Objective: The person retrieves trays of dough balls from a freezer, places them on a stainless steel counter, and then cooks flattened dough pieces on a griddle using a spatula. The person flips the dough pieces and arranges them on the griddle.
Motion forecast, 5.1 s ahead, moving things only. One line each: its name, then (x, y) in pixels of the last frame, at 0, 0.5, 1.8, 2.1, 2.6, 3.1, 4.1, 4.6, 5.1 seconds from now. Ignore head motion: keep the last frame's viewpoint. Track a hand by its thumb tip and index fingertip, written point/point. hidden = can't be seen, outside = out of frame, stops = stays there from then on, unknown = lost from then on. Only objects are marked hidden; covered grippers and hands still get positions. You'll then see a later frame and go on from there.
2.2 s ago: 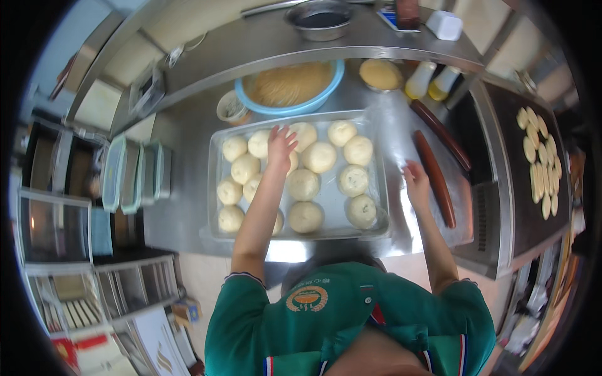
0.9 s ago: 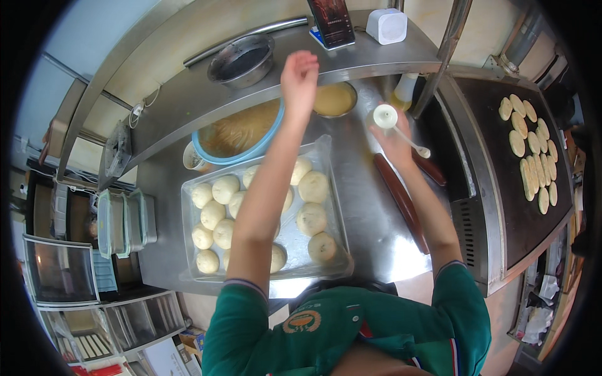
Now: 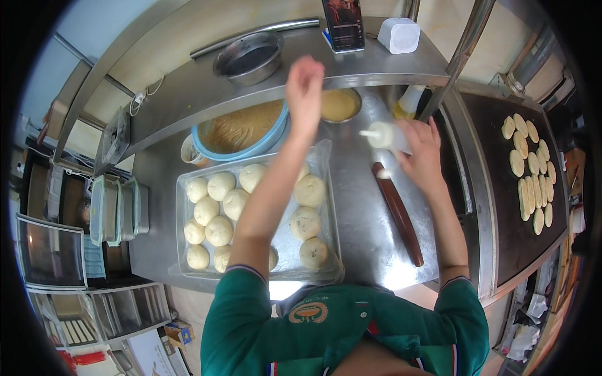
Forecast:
oil squeeze bottle with dangling cap: (393, 136) (392, 160) (419, 129) (419, 129) (419, 129) (419, 129) (419, 129) (419, 129) (395, 132)
left hand: (319, 74)/(315, 60) (315, 161)/(333, 148) (333, 194)/(330, 167) (238, 223)/(219, 207) (221, 213)/(207, 199) (233, 188)/(222, 172) (242, 255)/(233, 232) (280, 257)/(273, 232) (274, 176)/(292, 165)
right hand: (397, 149)/(398, 123) (385, 167)/(370, 155) (341, 194)/(327, 176) (260, 228)/(252, 217) (252, 200)/(246, 185) (258, 190)/(250, 171) (297, 261)/(293, 235) (389, 165)/(410, 153) (394, 137)/(395, 122)

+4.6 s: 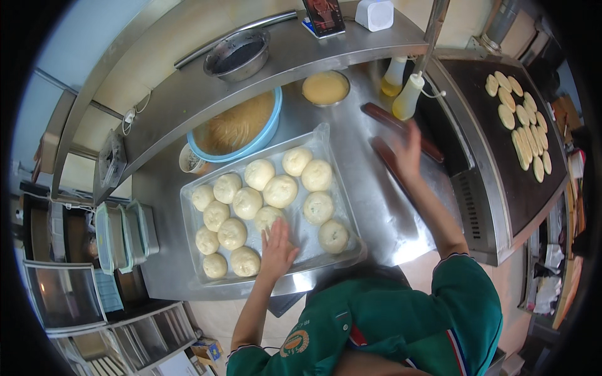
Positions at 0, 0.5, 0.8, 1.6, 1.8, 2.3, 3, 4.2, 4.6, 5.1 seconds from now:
oil squeeze bottle with dangling cap: (408, 97) (386, 104) (375, 121) (405, 93) stops
left hand: (297, 248)/(286, 224) (278, 166)/(294, 153) (308, 145)/(322, 129) (325, 152)/(343, 138) (330, 167)/(317, 151) (266, 232)/(244, 221) (240, 182)/(221, 172) (247, 242)/(229, 225) (271, 239)/(249, 225) (287, 269)/(262, 268)
right hand: (387, 137)/(404, 122) (386, 110)/(385, 95) (370, 131)/(354, 122) (406, 98)/(408, 95) (345, 178)/(328, 173) (294, 232)/(282, 211) (300, 173)/(286, 156) (286, 249)/(269, 224) (322, 239)/(313, 209) (323, 234)/(306, 222)

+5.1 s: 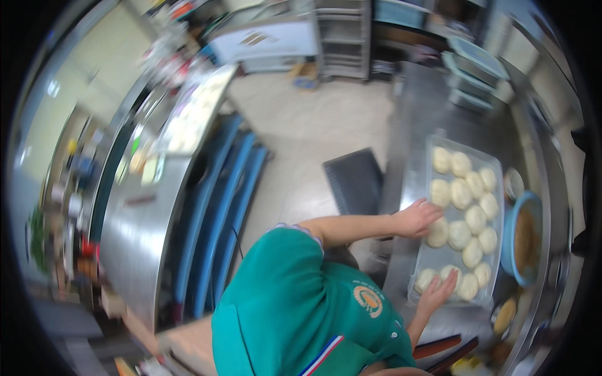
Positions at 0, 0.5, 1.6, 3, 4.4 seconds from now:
clear rectangular tub of black sesame seeds: hidden hidden (537, 110) (452, 190) (456, 247)
left hand: (424, 233)/(439, 214) (294, 204)/(287, 194) (425, 120)/(423, 118) (447, 172)/(445, 176) (457, 226)/(453, 228)
right hand: (432, 275)/(449, 267) (384, 207)/(390, 191) (537, 120)/(537, 120) (441, 213)/(463, 211) (410, 253)/(431, 255)

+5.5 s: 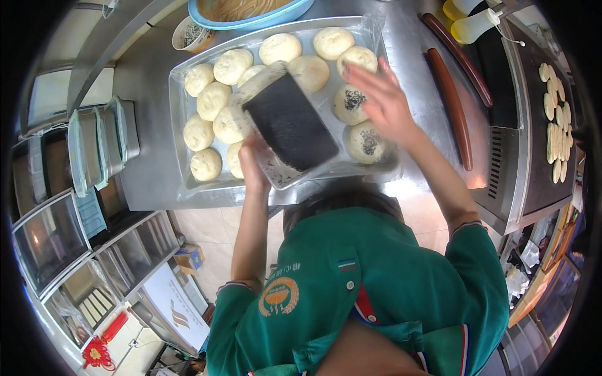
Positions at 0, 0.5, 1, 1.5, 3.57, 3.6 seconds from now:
clear rectangular tub of black sesame seeds: (286, 124) (300, 113) (287, 116) (282, 123) (237, 151) (235, 151)
left hand: (253, 135)/(264, 133) (275, 120)/(269, 111) (254, 127)/(261, 122) (256, 135)/(259, 126) (215, 168)/(217, 157) (214, 168)/(216, 158)
right hand: (351, 117)/(350, 81) (328, 170)/(326, 126) (324, 61)/(329, 42) (315, 176)/(308, 140) (245, 128)/(235, 102) (246, 123)/(238, 98)

